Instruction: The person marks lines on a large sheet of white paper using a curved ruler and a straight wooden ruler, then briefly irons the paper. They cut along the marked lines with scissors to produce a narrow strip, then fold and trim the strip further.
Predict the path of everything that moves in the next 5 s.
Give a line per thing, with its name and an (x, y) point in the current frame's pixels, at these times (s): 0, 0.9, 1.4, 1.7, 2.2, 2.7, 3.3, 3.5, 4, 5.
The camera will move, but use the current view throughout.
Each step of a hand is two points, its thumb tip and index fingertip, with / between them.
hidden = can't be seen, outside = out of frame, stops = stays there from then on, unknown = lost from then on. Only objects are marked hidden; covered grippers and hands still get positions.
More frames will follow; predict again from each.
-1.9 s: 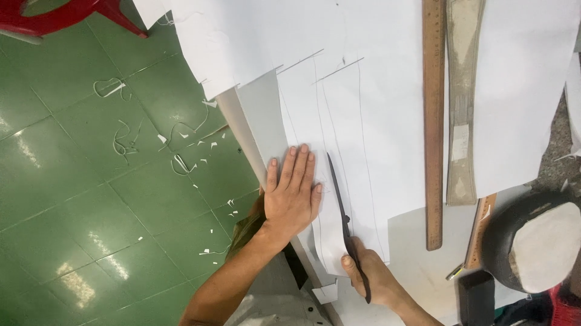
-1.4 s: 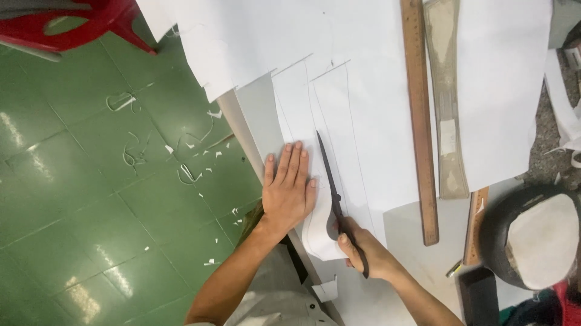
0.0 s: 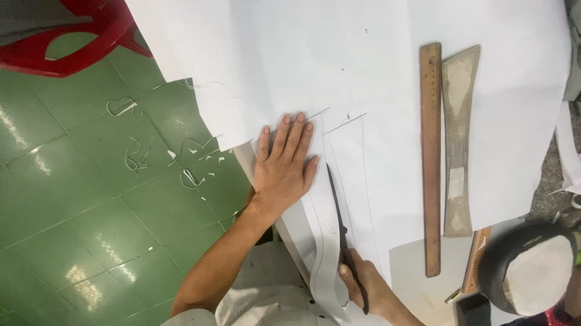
large black tailor's scissors: (343, 236) (337, 208) (336, 209) (335, 209) (333, 195) (366, 228) (425, 258) (421, 302) (408, 317) outside
narrow white paper strip: (317, 205) (317, 205) (317, 205) (317, 205) (317, 205) (315, 197) (288, 200) (346, 257) (323, 218) (324, 222)
left hand: (318, 156)/(311, 122) (314, 154)/(311, 121) (314, 154)/(312, 121) (313, 155)/(311, 121) (313, 156)/(308, 122) (317, 146)/(308, 113) (323, 235)/(334, 211) (358, 288)/(352, 267) (343, 295)/(345, 284) (334, 295)/(334, 270)
right hand: (340, 267)/(339, 269) (329, 238)/(325, 231) (326, 236)/(323, 230) (324, 236)/(321, 234) (325, 224)/(321, 215) (355, 251)/(374, 243) (396, 275)/(418, 274) (394, 319)/(409, 312) outside/(390, 323) outside

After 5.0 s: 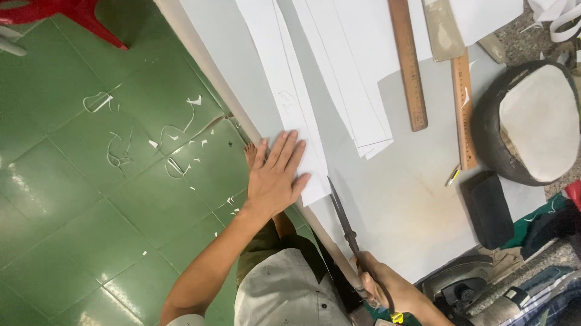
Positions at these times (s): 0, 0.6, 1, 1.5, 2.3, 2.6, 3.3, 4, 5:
large black tailor's scissors: (351, 239) (344, 229) (345, 230) (334, 201) (326, 177) (323, 171) (310, 137) (303, 112) (284, 60)
left hand: (310, 171)/(303, 140) (308, 172)/(302, 140) (308, 172)/(303, 139) (307, 169)/(300, 137) (281, 94)/(273, 56) (282, 95)/(274, 54) (279, 89)/(272, 50) (259, 21)/outside (259, 23)/outside
right hand: (357, 267)/(347, 270) (346, 262)/(341, 256) (344, 261)/(347, 266) (334, 232)/(333, 231) (326, 207)/(321, 207) (319, 199)/(322, 205) (302, 164)/(312, 179) (296, 136)/(301, 145) (273, 84)/(286, 111)

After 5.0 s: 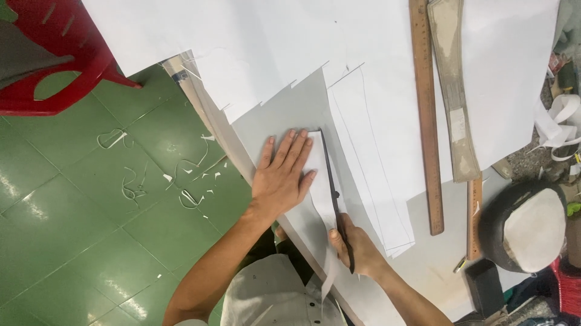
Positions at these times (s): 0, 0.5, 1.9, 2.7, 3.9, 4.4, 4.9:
large black tailor's scissors: (335, 200) (397, 173) (404, 178) stops
narrow white paper strip: (321, 201) (331, 178) (314, 238) (315, 208) (316, 214) (311, 205) (313, 208)
left hand: (316, 173)/(311, 138) (316, 137)/(306, 103) (338, 249)/(343, 247) (307, 192)/(329, 191) (315, 195)/(320, 177) (307, 258)/(328, 241) (308, 265)/(331, 246)
right hand: (329, 230)/(333, 235) (376, 210)/(404, 193) (344, 284)/(350, 271) (305, 245)/(323, 223) (306, 266)/(334, 255) (304, 259)/(329, 248) (317, 259)/(339, 247)

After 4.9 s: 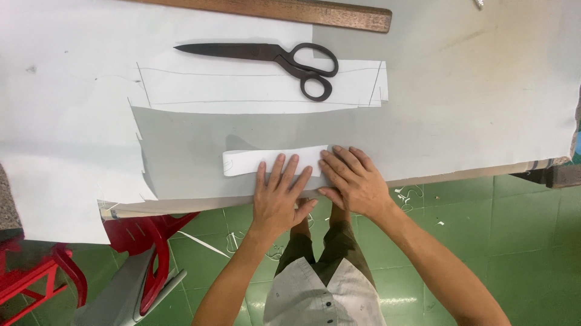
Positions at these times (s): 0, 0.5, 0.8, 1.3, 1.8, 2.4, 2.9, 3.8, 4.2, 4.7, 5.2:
large black tailor's scissors: (271, 53) (271, 53) (271, 53) (271, 53) (271, 53) (271, 53) (271, 53) (271, 53) (270, 50) (314, 74) (295, 112)
left hand: (318, 200)/(312, 168) (277, 190)/(253, 157) (275, 190)/(254, 157) (273, 187)/(255, 158) (272, 186)/(255, 158) (267, 182)/(254, 157) (277, 177)/(247, 158) (312, 163)/(280, 154) stops
right hand: (317, 189)/(318, 161) (317, 186)/(319, 162) (317, 185)/(319, 163) (319, 187)/(318, 163) (319, 186)/(319, 163) (339, 186)/(313, 162) (348, 177)/(319, 160) (346, 174)/(317, 159) (317, 85)/(298, 66) (347, 118)/(345, 70) (321, 149)/(319, 106)

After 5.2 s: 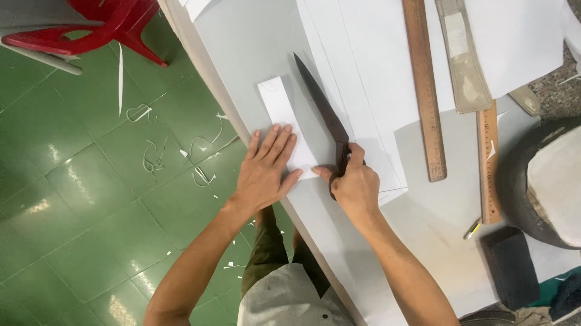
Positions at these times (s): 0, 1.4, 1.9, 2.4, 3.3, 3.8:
large black tailor's scissors: (338, 132) (352, 236) (344, 224) (344, 223) (337, 209) (334, 205)
right hand: (315, 170)/(350, 151) (362, 276)/(354, 271) (349, 260)/(349, 256) (350, 260)/(350, 255) (343, 242)/(344, 241) (338, 238)/(342, 241)

